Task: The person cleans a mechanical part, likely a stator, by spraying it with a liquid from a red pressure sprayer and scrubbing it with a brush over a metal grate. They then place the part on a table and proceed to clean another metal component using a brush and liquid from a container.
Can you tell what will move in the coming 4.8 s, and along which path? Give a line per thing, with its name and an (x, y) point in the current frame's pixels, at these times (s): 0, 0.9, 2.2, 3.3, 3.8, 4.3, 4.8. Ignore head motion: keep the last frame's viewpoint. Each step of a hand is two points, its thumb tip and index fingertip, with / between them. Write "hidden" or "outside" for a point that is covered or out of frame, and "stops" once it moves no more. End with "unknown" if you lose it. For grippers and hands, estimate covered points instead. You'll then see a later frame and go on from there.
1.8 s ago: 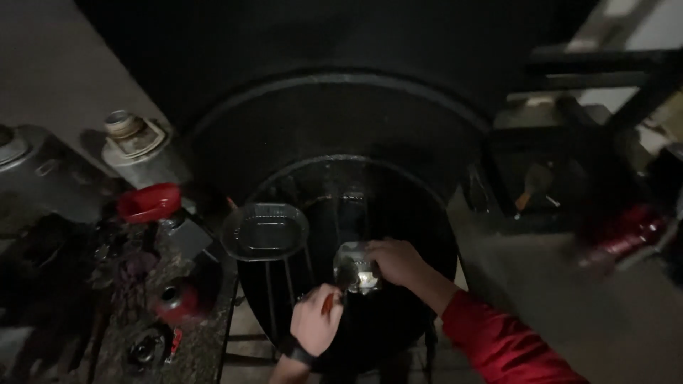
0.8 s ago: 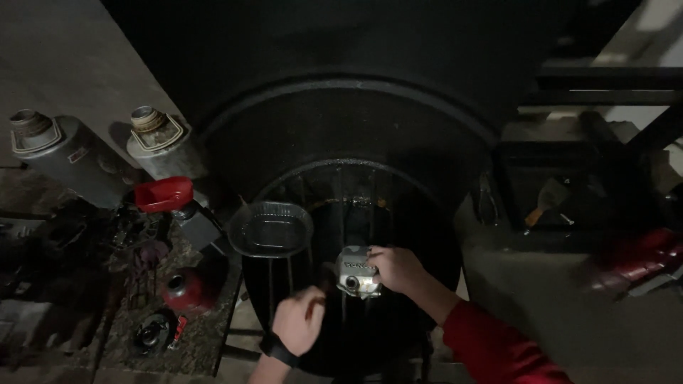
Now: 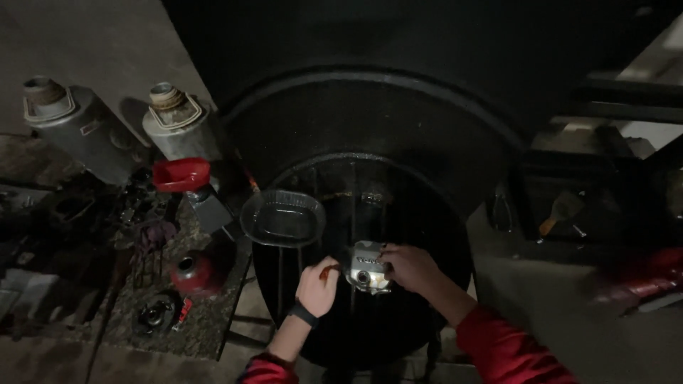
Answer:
orange-handled cleaning brush: (336, 268) (337, 260) (328, 271) (345, 303) (352, 306) (370, 316) (343, 304)
left hand: (332, 275)/(337, 270) (332, 259)/(336, 257) (316, 271)/(326, 276) (343, 304)/(345, 301) (357, 328)/(356, 321) (361, 344)/(361, 333) (353, 336)/(351, 325)
right hand: (387, 281)/(381, 265) (388, 280)/(383, 265) (389, 296)/(369, 251) (391, 280)/(373, 249) (391, 282)/(373, 253) (393, 289)/(372, 256) (395, 288)/(372, 251)

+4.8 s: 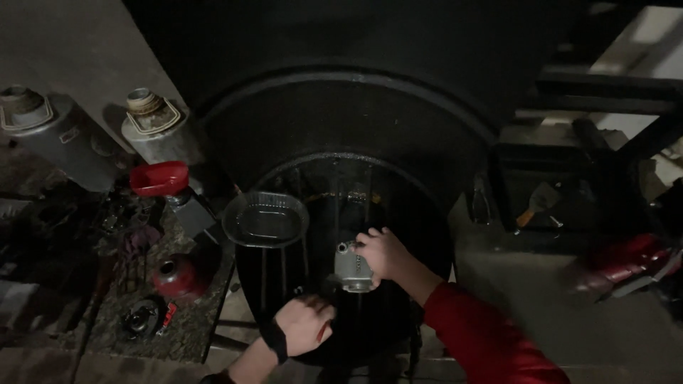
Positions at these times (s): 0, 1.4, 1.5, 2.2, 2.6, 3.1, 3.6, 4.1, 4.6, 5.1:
silver metal engine cover: (353, 267) (356, 264) (356, 265) (355, 266) (353, 265) (364, 261) (359, 258) (362, 259) stops
orange-handled cleaning brush: (326, 300) (316, 272) (319, 265) (319, 256) (266, 217) (270, 220) (287, 223) (333, 238) (353, 226) (358, 235)
left hand: (335, 331)/(333, 321) (315, 285)/(318, 281) (316, 272)/(319, 269) (308, 255)/(317, 261) (273, 214)/(278, 212) (274, 217)/(274, 215) (285, 226)/(292, 223) (327, 239)/(333, 245) (353, 224)/(355, 224) (354, 234)/(358, 234)
right hand: (379, 283)/(355, 248) (380, 282)/(358, 248) (379, 280)/(356, 247) (378, 280)/(375, 262) (370, 288)/(354, 245) (387, 269)/(356, 241) (359, 283)/(376, 236) (374, 282)/(371, 234) (379, 273)/(381, 229) (371, 285)/(382, 224)

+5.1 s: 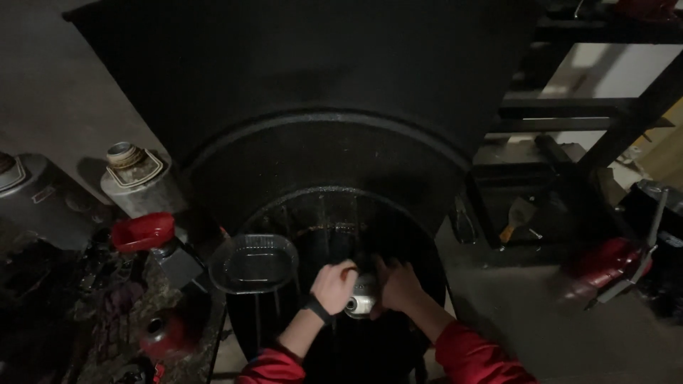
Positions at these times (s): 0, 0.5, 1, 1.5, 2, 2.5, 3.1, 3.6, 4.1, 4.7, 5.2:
silver metal engine cover: (363, 293) (363, 297) (363, 291) (359, 295) (361, 292) (361, 293) (364, 287) (357, 292) (354, 293) stops
orange-handled cleaning brush: (354, 271) (368, 264) (353, 256) (336, 272) (337, 303) (325, 279) (377, 318) (351, 332) (339, 336) (351, 341) (317, 330)
left hand: (351, 270)/(354, 269) (370, 263)/(371, 266) (356, 257)/(353, 261) (334, 267)/(339, 271) (329, 302)/(332, 298) (322, 283)/(327, 281) (362, 323)/(366, 314) (353, 350)/(350, 345) (339, 352)/(336, 349) (342, 366)/(340, 358) (325, 346)/(327, 339)
right hand: (372, 321)/(376, 256) (372, 319)/(378, 256) (372, 320)/(380, 253) (371, 323)/(367, 262) (373, 307)/(367, 262) (378, 316)/(373, 265) (392, 293)/(371, 261) (385, 307)/(368, 264) (379, 307)/(371, 266) (348, 299)/(367, 273) (350, 300)/(369, 274)

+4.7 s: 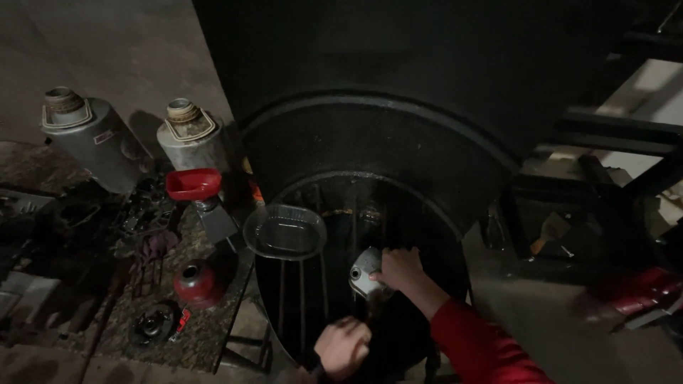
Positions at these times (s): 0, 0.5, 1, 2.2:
orange-handled cleaning brush: (369, 318) (337, 302) (356, 315) (312, 318)
left hand: (357, 339)/(357, 332) (343, 319)/(346, 312) (345, 316)/(350, 313) (299, 321)/(308, 327)
right hand: (370, 280)/(390, 259) (371, 281)/(392, 260) (371, 281)/(390, 260) (380, 286)/(358, 269)

